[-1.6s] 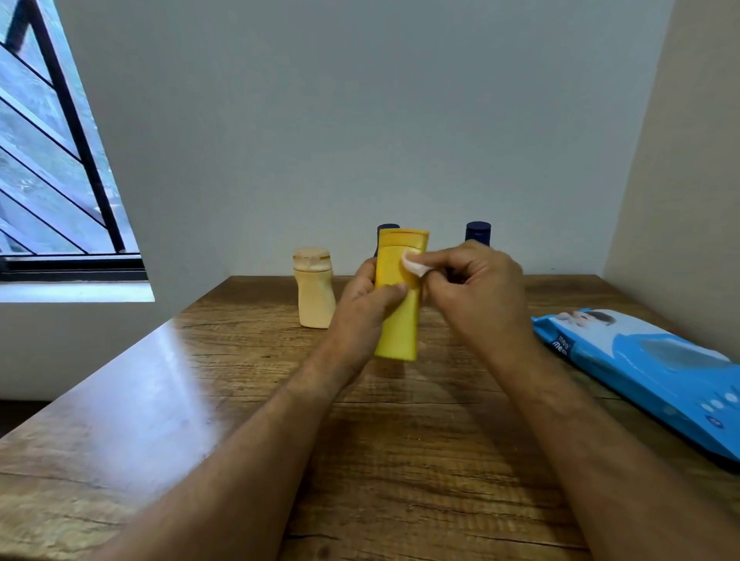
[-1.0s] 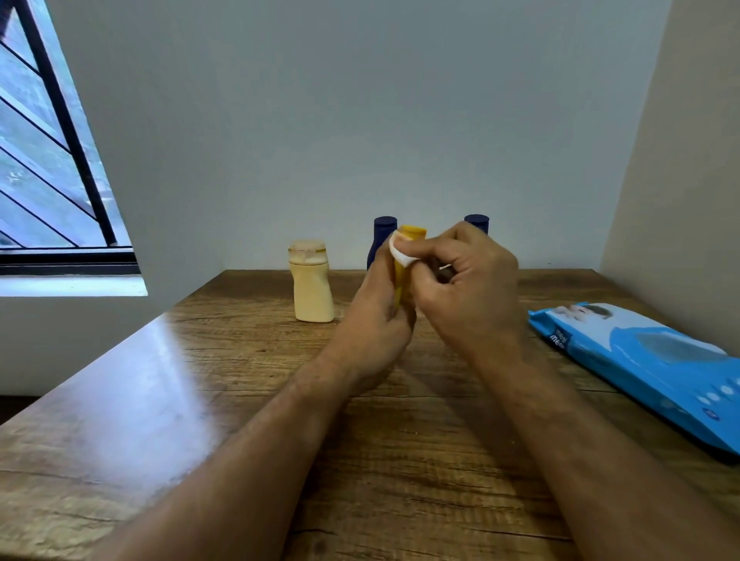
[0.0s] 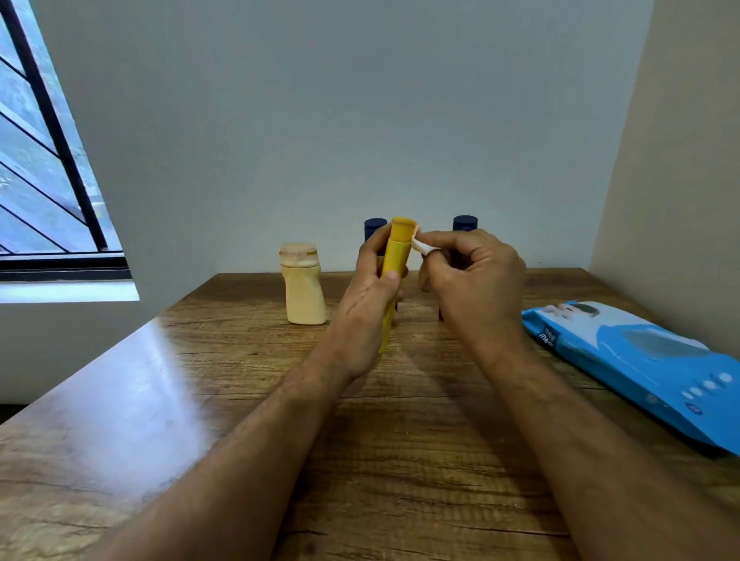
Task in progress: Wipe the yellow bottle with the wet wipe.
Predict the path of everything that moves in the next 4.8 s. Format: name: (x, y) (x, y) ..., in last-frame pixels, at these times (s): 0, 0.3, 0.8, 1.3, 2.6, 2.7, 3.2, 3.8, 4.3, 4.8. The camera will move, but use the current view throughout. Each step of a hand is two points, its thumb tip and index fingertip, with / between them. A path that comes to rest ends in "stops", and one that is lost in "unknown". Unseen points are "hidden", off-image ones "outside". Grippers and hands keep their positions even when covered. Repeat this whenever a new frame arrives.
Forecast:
yellow lotion bottle: (392, 281) (391, 288) (390, 275) (404, 231) (381, 254) (384, 258) (370, 276) (369, 277) (364, 276) (362, 276)
white wet wipe: (423, 246) (423, 244) (406, 245) (382, 251) (420, 241) (420, 246) (451, 239) (416, 245) (422, 243) (401, 265)
left hand: (402, 268)/(405, 222) (436, 283)/(398, 236) (406, 287)/(384, 209) (417, 301)/(402, 239) (365, 242)/(365, 217) (373, 250)/(369, 218) (383, 287)/(373, 243) (372, 300)/(369, 269) (368, 302)/(363, 269) (364, 302)/(361, 270)
right hand: (431, 246)/(421, 225) (430, 240)/(424, 224) (411, 244)/(409, 228) (398, 259)/(394, 235) (423, 239)/(413, 229) (421, 242)/(414, 234) (438, 231)/(435, 225) (417, 245)/(409, 238) (425, 241)/(413, 225) (408, 263)/(397, 251)

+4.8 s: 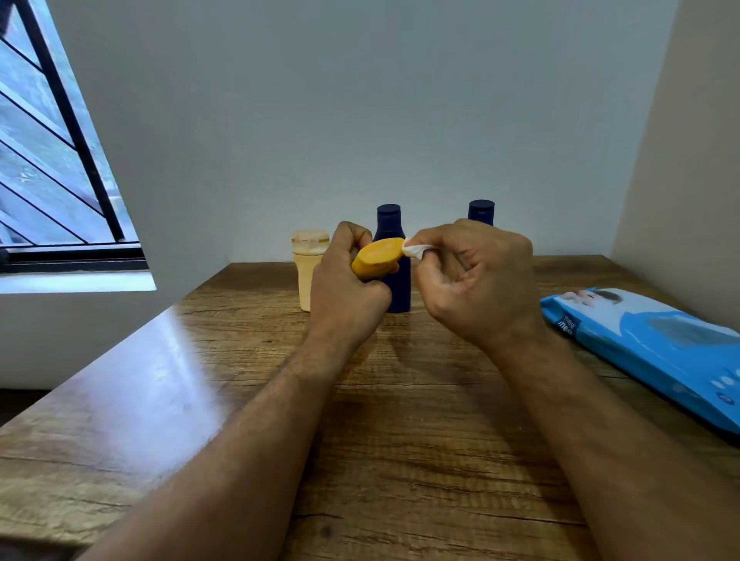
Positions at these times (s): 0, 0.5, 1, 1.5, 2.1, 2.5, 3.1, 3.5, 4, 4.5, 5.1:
yellow lotion bottle: (376, 263) (379, 264) (376, 266) (382, 266) (379, 264) (385, 266) (388, 246) (403, 244) (414, 260) (393, 259) (381, 268)
white wet wipe: (416, 250) (410, 262) (399, 260) (407, 251) (401, 257) (413, 243) (412, 245) (447, 225) (455, 228) (460, 216) (420, 258)
left hand: (378, 289)/(374, 256) (389, 286)/(377, 256) (388, 288)/(377, 258) (390, 286)/(379, 256) (392, 285)/(378, 254) (394, 292)/(383, 254) (391, 247)/(372, 209) (368, 262)/(406, 219) (440, 265)/(425, 236) (401, 282)/(402, 236) (391, 285)/(403, 251)
right hand: (424, 247)/(412, 235) (417, 257)/(405, 245) (407, 255)/(393, 243) (415, 248)/(403, 236) (410, 251)/(397, 238) (423, 241)/(407, 230) (423, 242)/(408, 227) (451, 223)/(437, 216) (453, 224)/(436, 217) (457, 209)/(446, 196) (415, 250)/(402, 243)

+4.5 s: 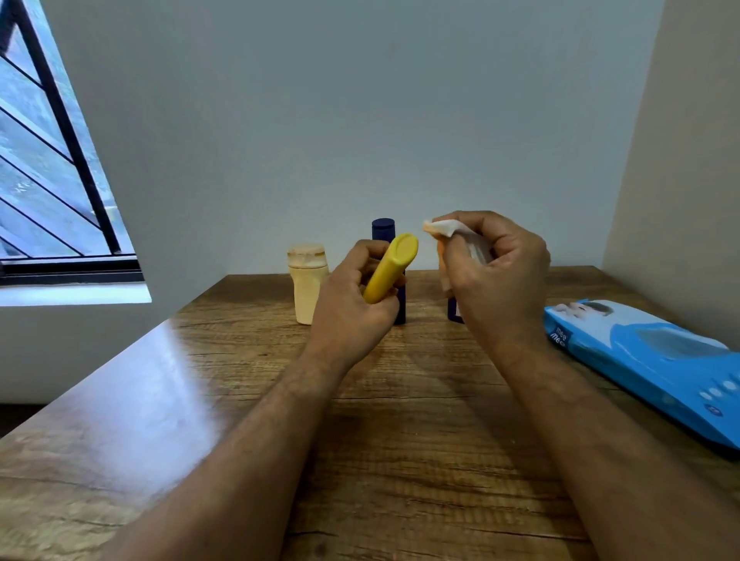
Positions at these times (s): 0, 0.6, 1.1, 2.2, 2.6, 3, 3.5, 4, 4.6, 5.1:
yellow lotion bottle: (387, 273) (376, 281) (378, 281) (385, 281) (378, 275) (381, 279) (375, 273) (380, 279) (375, 292) (365, 276)
white wet wipe: (452, 231) (414, 272) (406, 258) (423, 246) (418, 248) (420, 246) (415, 246) (421, 249) (409, 251) (390, 287)
left hand: (396, 295)/(396, 251) (386, 298)/(397, 265) (392, 297)/(401, 266) (397, 300)/(405, 276) (390, 293)/(399, 266) (393, 295)/(403, 268) (386, 291)/(396, 268) (390, 293)/(402, 265) (398, 265)/(403, 265) (347, 236)/(370, 231)
right hand: (449, 225)/(439, 212) (409, 265)/(396, 258) (413, 253)/(398, 242) (422, 244)/(408, 231) (421, 244)/(407, 232) (423, 242)/(408, 231) (419, 242)/(403, 230) (420, 246)/(407, 233) (422, 245)/(403, 230) (393, 280)/(378, 273)

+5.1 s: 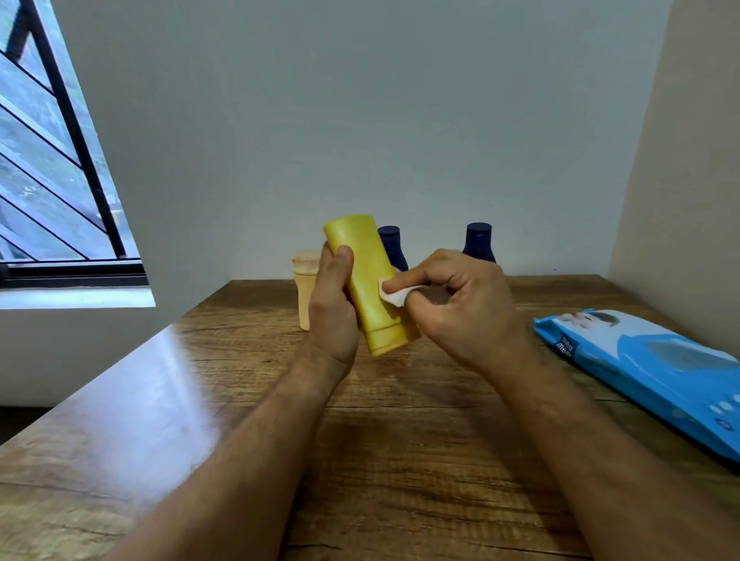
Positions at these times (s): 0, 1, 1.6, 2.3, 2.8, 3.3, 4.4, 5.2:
yellow lotion bottle: (370, 285) (375, 303) (414, 258) (414, 272) (415, 272) (402, 277) (248, 268) (263, 288)
white wet wipe: (395, 296) (397, 293) (444, 277) (424, 259) (434, 247) (433, 243) (399, 301) (395, 307)
left hand: (353, 244)/(376, 239) (348, 248)/(346, 240) (404, 282)/(378, 250) (420, 316)/(426, 253) (412, 313)/(422, 241) (383, 292)/(413, 264) (277, 268)/(223, 257) (298, 307)/(254, 295)
right hand: (398, 289)/(384, 282) (393, 288)/(380, 285) (445, 241)/(432, 235) (433, 257)/(417, 241) (444, 249)/(431, 225) (436, 247)/(427, 228) (401, 298)/(387, 285) (397, 304)/(385, 294)

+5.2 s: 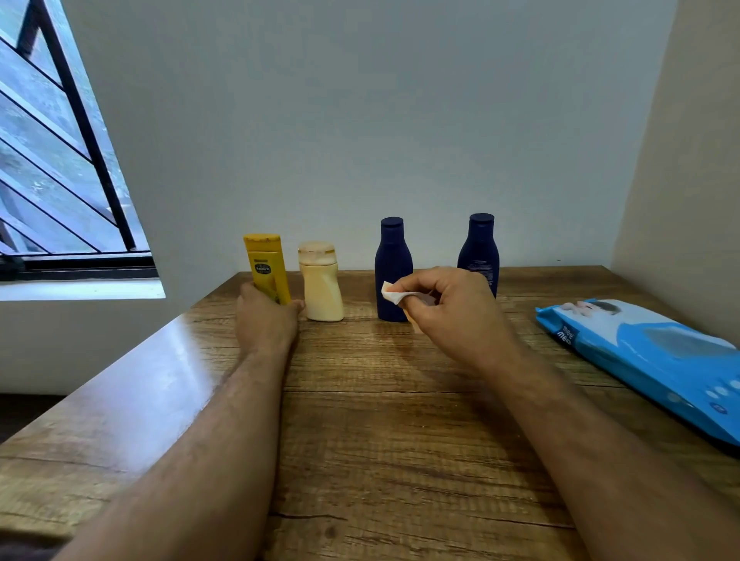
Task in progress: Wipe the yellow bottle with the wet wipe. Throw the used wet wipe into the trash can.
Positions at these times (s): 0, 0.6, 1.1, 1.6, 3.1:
white wet wipe: (398, 296) (399, 299) (395, 301) (274, 324) outside
left hand: (304, 297)/(261, 285) (296, 307)/(253, 294) (283, 323)/(246, 303) (203, 355)/(213, 333) outside
right hand: (400, 293)/(388, 283) (401, 296)/(391, 284) (398, 302)/(385, 289) (281, 321)/(271, 308) outside

